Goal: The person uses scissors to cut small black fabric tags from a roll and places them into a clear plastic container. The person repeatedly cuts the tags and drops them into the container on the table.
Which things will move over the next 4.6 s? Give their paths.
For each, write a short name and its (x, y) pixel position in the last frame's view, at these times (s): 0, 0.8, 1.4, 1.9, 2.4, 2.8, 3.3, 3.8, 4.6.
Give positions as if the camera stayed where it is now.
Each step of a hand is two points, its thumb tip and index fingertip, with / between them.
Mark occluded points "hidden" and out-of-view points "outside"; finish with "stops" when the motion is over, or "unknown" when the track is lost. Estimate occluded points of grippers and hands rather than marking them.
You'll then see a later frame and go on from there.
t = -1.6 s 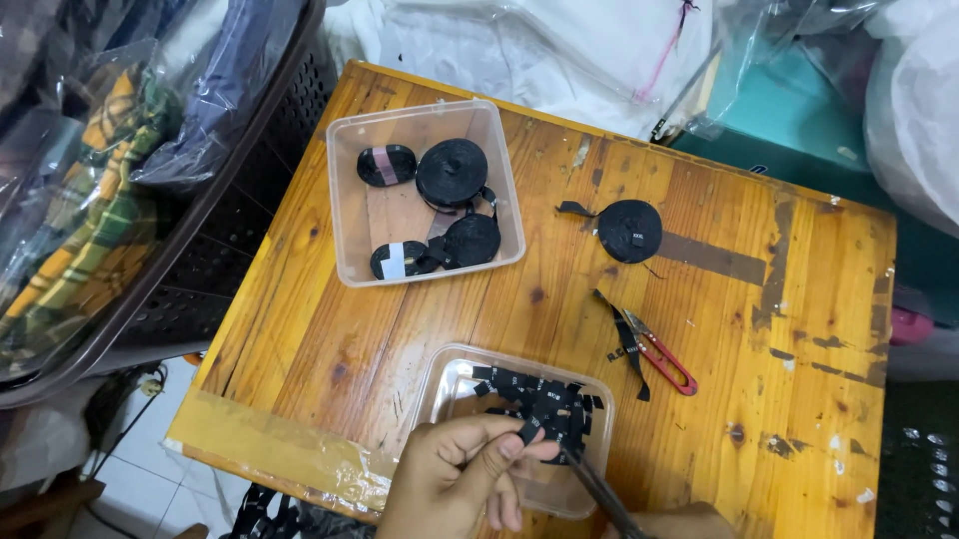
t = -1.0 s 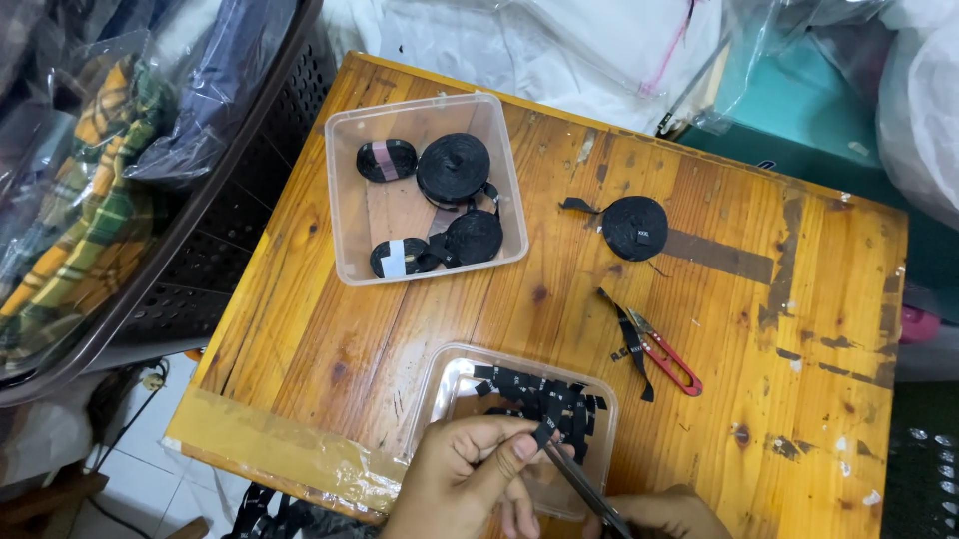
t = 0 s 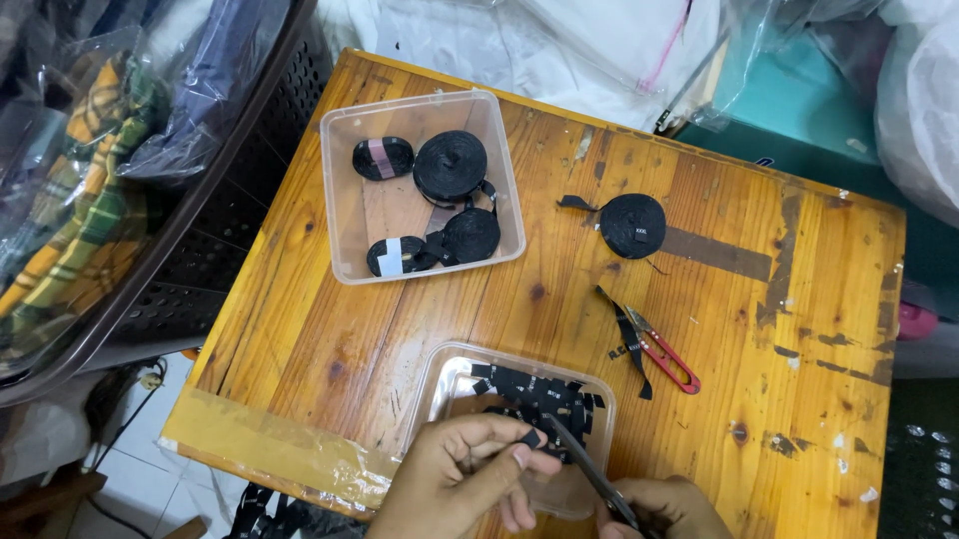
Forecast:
large black scissors: (608, 494) (665, 432) (622, 508) (599, 505) (599, 504) (602, 499) (685, 450) (652, 367) (638, 405)
short black label strip: (532, 439) (577, 474) (532, 434) (546, 443) (544, 446) (538, 442) hidden hidden hidden
long black label strip: (632, 349) (632, 349) (632, 349) (632, 349) (632, 349) (632, 349) (632, 349) (623, 384) (608, 444)
left hand: (532, 451)/(551, 446) (566, 500)/(570, 469) (521, 450)/(525, 441) (537, 457)/(548, 457) (540, 456)/(552, 460) (530, 441)/(548, 448) (504, 430)/(510, 395) (578, 416)/(591, 398) (586, 450)/(581, 401)
right hand: (593, 534)/(605, 534) (599, 477)/(620, 436) outside/(611, 530) outside/(586, 538) outside/(587, 533) (587, 536)/(599, 535) (665, 486)/(653, 467) (648, 379)/(648, 341) (588, 462)/(601, 420)

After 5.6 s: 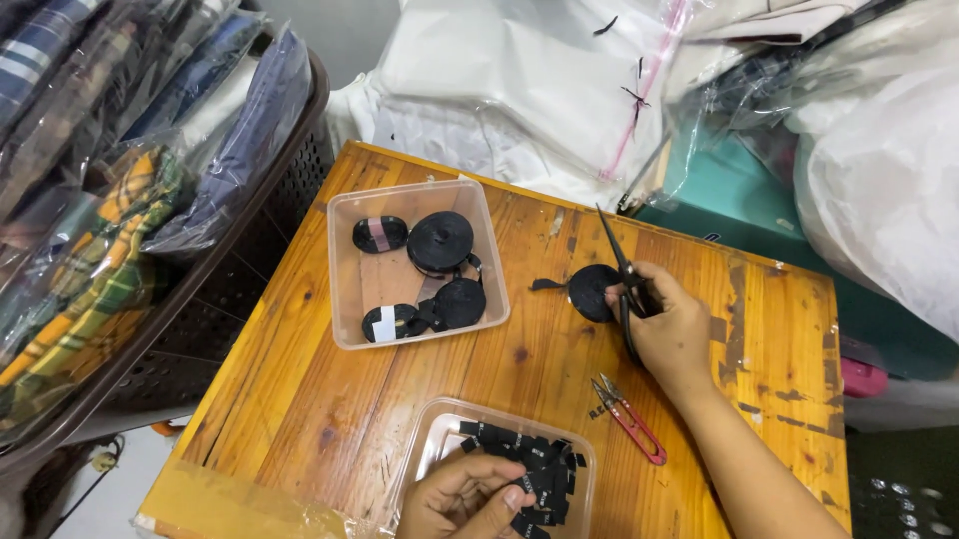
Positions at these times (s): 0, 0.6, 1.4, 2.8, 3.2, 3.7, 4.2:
large black scissors: (628, 280) (641, 272) (641, 271) (604, 393) (610, 404) (616, 501) (597, 517)
long black label strip: (526, 488) (519, 469) (521, 467) (542, 456) (548, 464) (499, 461) (525, 456)
left hand: (522, 495)/(523, 469) (518, 480)/(518, 458) (514, 476)/(517, 455) (523, 477)/(522, 447) (545, 479)/(541, 455) (502, 464)/(505, 446) (522, 467)/(529, 455)
right hand: (610, 297)/(624, 272) (614, 288)/(635, 266) (617, 300)/(641, 266) (563, 446)/(580, 402) (561, 439)/(584, 408) outside/(583, 508) outside/(566, 527)

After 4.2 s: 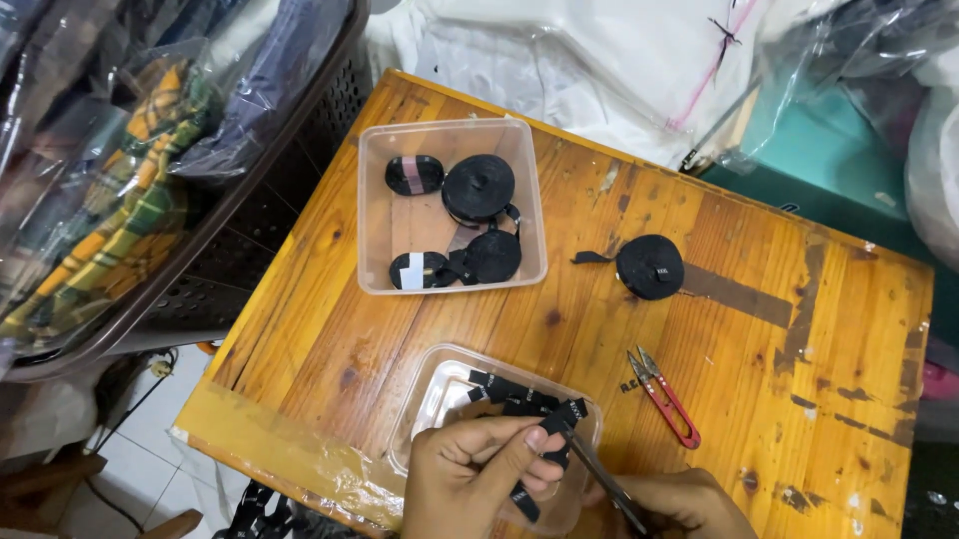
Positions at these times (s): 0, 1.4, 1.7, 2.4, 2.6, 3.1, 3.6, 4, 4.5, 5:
large black scissors: (617, 494) (674, 479) (606, 509) (604, 500) (603, 502) (650, 476) (694, 346) (676, 390) (597, 437) (632, 416)
shallow clear plastic container of cut tags: (494, 436) (494, 436) (494, 436) (494, 436) (494, 436) (494, 436) (487, 427) (482, 432) (537, 438) (537, 438)
long black label strip: (550, 430) (560, 431) (540, 417) (541, 430) (541, 431) (548, 440) (448, 426) (387, 437) hidden hidden
small black label piece: hidden hidden hidden hidden hidden (665, 348) (648, 361) (635, 371) (507, 474) (540, 470)
left hand: (543, 434)/(552, 422) (541, 452)/(524, 417) (521, 439)/(506, 415) (536, 441)/(524, 426) (535, 441)/(523, 425) (539, 455)/(536, 424) (452, 440)/(455, 425) (392, 457)/(392, 438) (496, 501)/(495, 485) (523, 496)/(530, 487)
right hand: outside/(582, 497) (649, 522)/(643, 521) outside (588, 533)/outside (583, 528)/outside (621, 521)/(610, 466) (678, 362)/(694, 325) (635, 397)/(648, 365) (551, 472)/(553, 419) (574, 445)/(594, 410)

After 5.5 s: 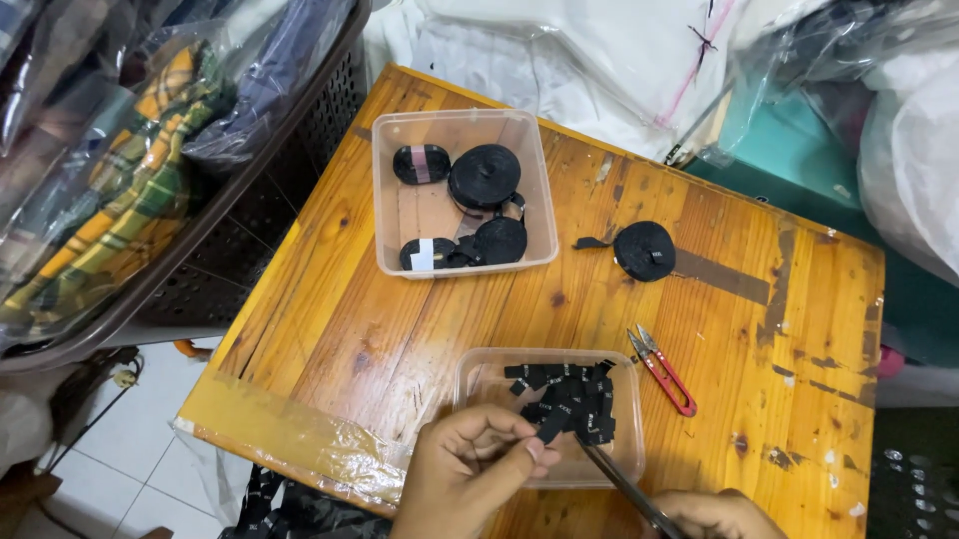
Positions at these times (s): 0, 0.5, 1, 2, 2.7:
large black scissors: (641, 503) (619, 509) (621, 508) (684, 429) (621, 512)
small black label piece: (551, 427) (568, 442) (563, 448) (598, 460) (574, 442)
left hand: (541, 449)/(541, 442) (558, 465)/(552, 463) (555, 458)/(553, 455) (573, 482)/(578, 482) (557, 461)/(568, 447)
right hand: outside/(633, 518) outside/(611, 530) outside (629, 473)/(642, 426) outside/(606, 536)

